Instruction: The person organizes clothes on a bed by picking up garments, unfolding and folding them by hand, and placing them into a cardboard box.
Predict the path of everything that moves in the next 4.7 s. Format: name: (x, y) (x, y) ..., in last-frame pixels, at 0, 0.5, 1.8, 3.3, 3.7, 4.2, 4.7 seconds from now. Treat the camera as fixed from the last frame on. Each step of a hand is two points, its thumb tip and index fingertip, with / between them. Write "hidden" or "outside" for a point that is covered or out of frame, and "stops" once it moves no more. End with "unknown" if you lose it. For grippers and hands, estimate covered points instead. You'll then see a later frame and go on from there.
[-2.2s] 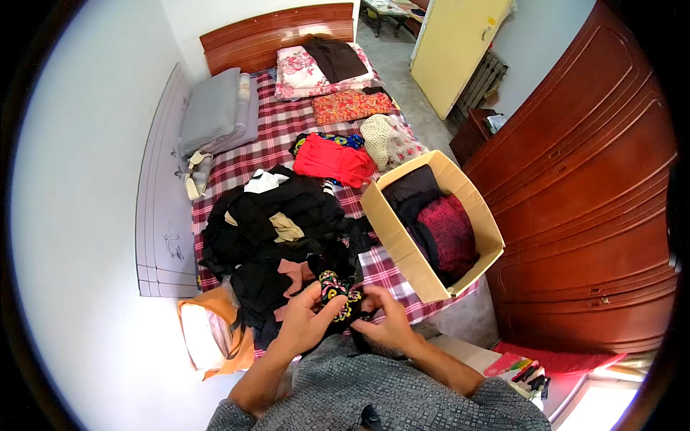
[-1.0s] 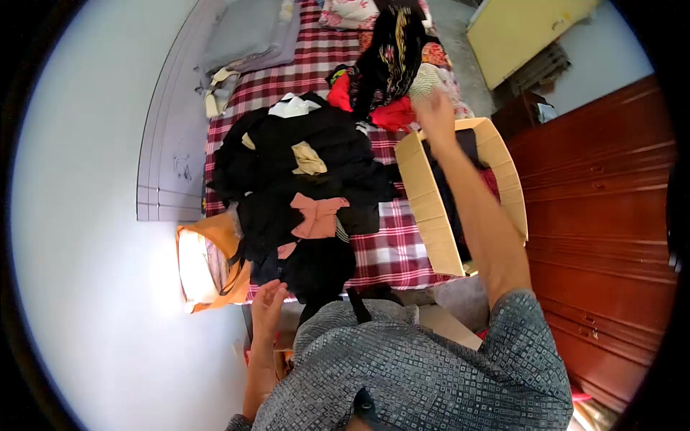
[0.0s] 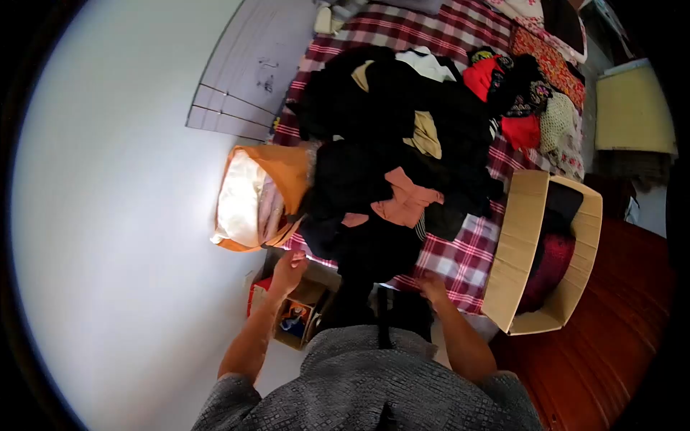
black sweater with white V stripes: (369, 237) (367, 240) (393, 192) (384, 282) (416, 358) (483, 222) (413, 172)
left hand: (305, 261)/(303, 255) (289, 298)/(288, 297) (346, 174)/(341, 170) (170, 342)/(189, 254) (169, 334)/(163, 268) outside (347, 166)/(334, 157)
right hand: (417, 280)/(425, 274) (388, 248)/(411, 246) (422, 264)/(423, 248) (501, 292)/(514, 273) (522, 395)/(537, 386) (630, 232)/(635, 222) (475, 227)/(479, 231)

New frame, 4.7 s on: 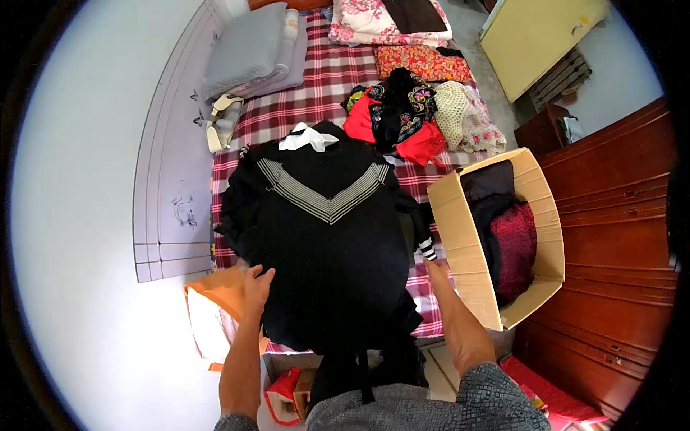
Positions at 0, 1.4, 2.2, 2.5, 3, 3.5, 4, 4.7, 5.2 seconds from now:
black sweater with white V stripes: (331, 246) (327, 219) (326, 230) (333, 240) (326, 255) (327, 253) (336, 256) (327, 204) (328, 207)
left hand: (271, 270)/(260, 265) (227, 174)/(235, 165) (277, 184)/(282, 178) (298, 234)/(300, 219) (278, 310)/(251, 297) (264, 313)/(259, 310) (286, 347)/(273, 344) (255, 241)/(245, 243) (273, 261)/(264, 265)
right hand: (418, 259)/(427, 258) (417, 145)/(419, 155) (370, 243)/(374, 231) (398, 264)/(411, 260) (392, 290)/(404, 283) (397, 295)/(398, 292) (398, 342)/(416, 341) (405, 227)/(409, 231) (401, 240)/(403, 236)

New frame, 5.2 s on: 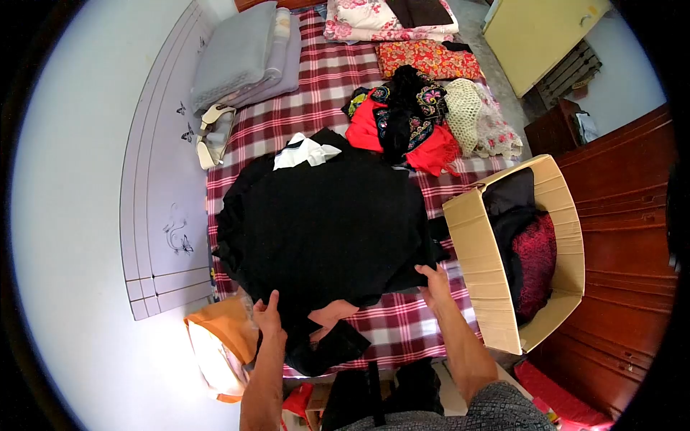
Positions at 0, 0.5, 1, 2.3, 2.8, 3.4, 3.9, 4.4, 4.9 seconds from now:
black sweater with white V stripes: (332, 232) (332, 235) (339, 240) (451, 351) (549, 349) (640, 217) (551, 257) (551, 256) (568, 253)
left hand: (275, 293)/(265, 296) (264, 297)/(272, 297) (253, 296)/(267, 287) (379, 349)/(379, 330) (456, 370)/(461, 349) (594, 287)/(591, 281) (526, 252)/(508, 250) (545, 240)/(560, 218) (568, 247)/(576, 232)
right hand: (416, 267)/(418, 261) (423, 267)/(426, 259) (440, 277)/(443, 266) (484, 376)/(476, 342) (604, 352)/(601, 324) (656, 303)/(655, 287) (532, 316)/(541, 303) (536, 279)/(550, 270) (556, 261)/(570, 261)

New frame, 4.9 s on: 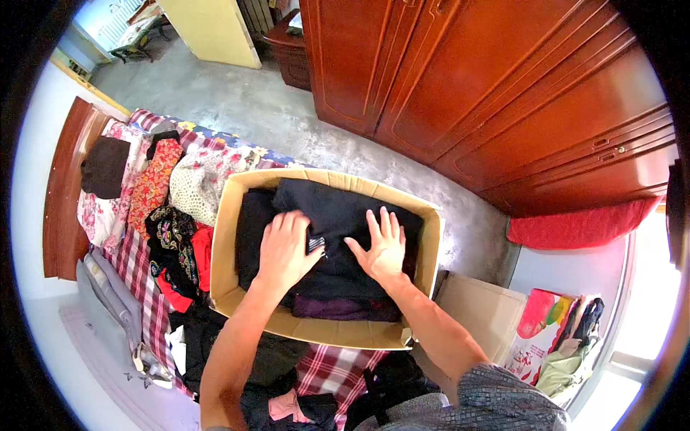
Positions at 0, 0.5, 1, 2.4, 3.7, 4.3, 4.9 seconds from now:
black sweater with white V stripes: (340, 237) (340, 244) (339, 246) (360, 208) stops
olive green sweater with sequin deer: (275, 361) hidden hidden (251, 358) outside outside outside
left hand: (320, 246)/(308, 224) (327, 242)/(311, 215) (324, 254)/(308, 225) (285, 420)/(275, 418) outside outside unknown
right hand: (351, 240)/(373, 212) (366, 238)/(395, 219) (341, 251)/(360, 226) (274, 359)/(271, 338) outside unknown

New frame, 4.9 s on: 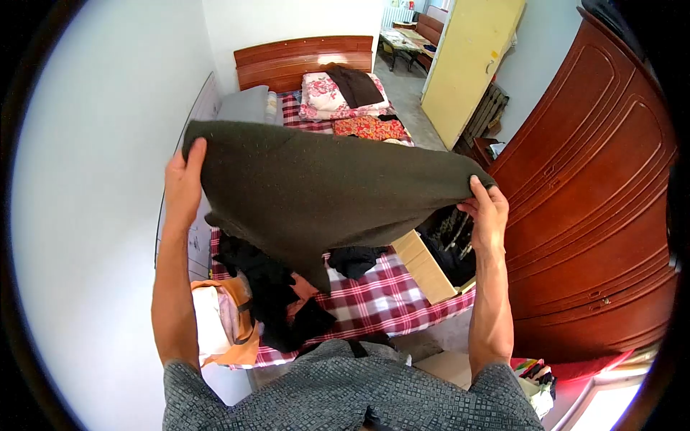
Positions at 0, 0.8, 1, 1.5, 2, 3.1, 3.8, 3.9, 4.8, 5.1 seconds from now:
olive green sweater with sequin deer: (323, 189) (324, 110) (310, 102) (308, 234) (312, 231) (320, 248) (308, 225) (309, 226) (316, 244) (302, 237)
left hand: (199, 141)/(209, 144) (201, 19)/(205, 35) (147, 79)/(157, 76) (256, 303)/(252, 297) (279, 294)/(275, 264) (222, 334)/(221, 335) (244, 299)/(252, 289) (259, 262)/(264, 239) (281, 252)/(267, 247) (262, 251)/(259, 254)
right hand: (476, 178)/(470, 184) (482, 126)/(473, 125) (444, 175)/(436, 173) (387, 327)/(386, 328) (368, 263)/(374, 248) (419, 309)/(419, 310) (281, 306)/(278, 280) (277, 288)/(280, 271) (325, 186)/(333, 189) (318, 177)/(320, 181)

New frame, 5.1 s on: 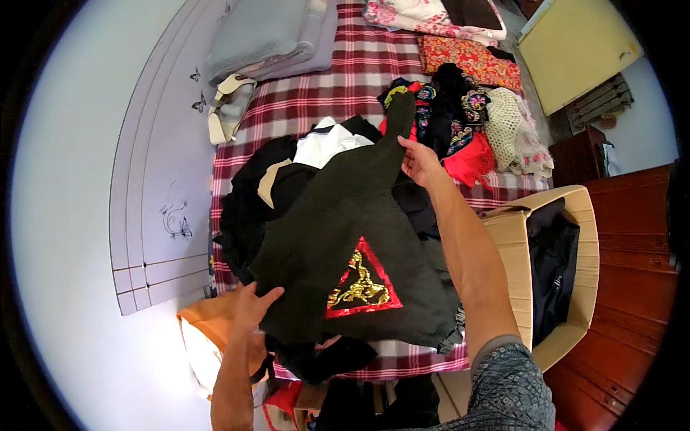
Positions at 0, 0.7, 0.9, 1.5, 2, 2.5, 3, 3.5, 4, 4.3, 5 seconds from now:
olive green sweater with sequin deer: (354, 264) (338, 265) (342, 266) (378, 317) outside (339, 394) (327, 266) (342, 317) (348, 327) (348, 323) (353, 352)
left hand: (280, 288)/(274, 280) (276, 270)/(274, 282) (266, 264)/(276, 275) (327, 364)/(313, 343) outside (204, 411)/(204, 377) (243, 200)/(244, 180) (311, 369)/(314, 359) (304, 330)/(299, 307) (272, 337)/(270, 321) (283, 359)/(281, 345)
right hand: (399, 138)/(401, 146) (350, 267)/(335, 257) (348, 282)/(331, 265) (390, 251)/(407, 210) (382, 424)/(362, 402) (402, 404)/(416, 354) (409, 206)/(407, 188) (407, 324)/(414, 303) (400, 330)/(402, 325) (400, 321)/(417, 301) (401, 329)/(401, 316)

